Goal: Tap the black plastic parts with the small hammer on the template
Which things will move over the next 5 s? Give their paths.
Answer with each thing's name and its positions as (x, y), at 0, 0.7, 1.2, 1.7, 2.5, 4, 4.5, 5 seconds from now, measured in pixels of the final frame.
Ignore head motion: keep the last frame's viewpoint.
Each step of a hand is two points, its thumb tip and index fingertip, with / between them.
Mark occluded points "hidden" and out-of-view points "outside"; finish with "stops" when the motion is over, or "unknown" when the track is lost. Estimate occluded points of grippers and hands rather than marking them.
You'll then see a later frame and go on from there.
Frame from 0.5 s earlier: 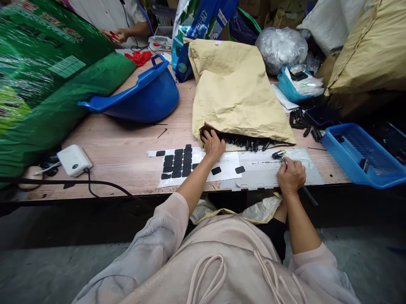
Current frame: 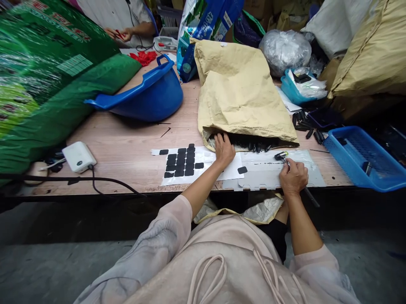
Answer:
small hammer: (287, 164) (288, 164) (288, 164) (289, 164) (253, 172) (266, 167) (291, 162) (290, 163)
bunch of black plastic parts: hidden hidden (231, 154) (241, 169) (240, 168) (242, 168) (243, 168) hidden
left hand: (230, 146)/(226, 134) (224, 150)/(227, 144) (231, 158)/(230, 156) (238, 173)/(238, 167) (241, 171)/(241, 168) (241, 170)/(241, 167) (241, 170)/(239, 167) (251, 204)/(251, 189)
right hand: (285, 165)/(285, 159) (286, 165)/(286, 160) (286, 165)/(286, 159) (286, 164)/(286, 159) (252, 173)/(249, 166) (267, 170)/(264, 162) (290, 163)/(289, 158) (289, 163)/(289, 158)

